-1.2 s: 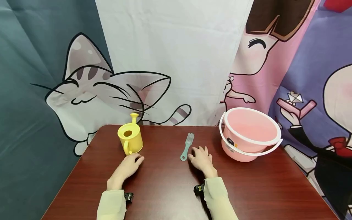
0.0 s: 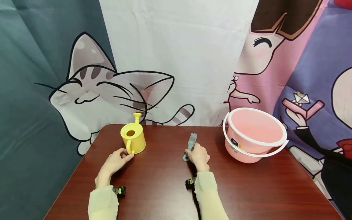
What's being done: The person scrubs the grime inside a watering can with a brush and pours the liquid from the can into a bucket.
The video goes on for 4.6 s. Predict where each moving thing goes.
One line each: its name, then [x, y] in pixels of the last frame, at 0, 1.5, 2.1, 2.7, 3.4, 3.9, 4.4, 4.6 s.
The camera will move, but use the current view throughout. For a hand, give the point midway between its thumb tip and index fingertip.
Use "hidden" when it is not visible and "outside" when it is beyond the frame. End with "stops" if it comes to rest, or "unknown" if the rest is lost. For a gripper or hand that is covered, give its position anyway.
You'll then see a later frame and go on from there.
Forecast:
yellow watering can: [134, 137] [134, 138] [133, 139] [136, 137] [146, 137] [153, 137] [158, 137] [159, 138]
small teal brush: [190, 146] [190, 147] [192, 142] [189, 137] [187, 135] [185, 134] [180, 135] [178, 136]
left hand: [130, 156] [130, 145] [127, 147] [130, 146] [141, 147] [149, 148] [155, 150] [158, 151]
right hand: [188, 151] [197, 156] [195, 148] [196, 143] [197, 140] [196, 138] [192, 138] [190, 139]

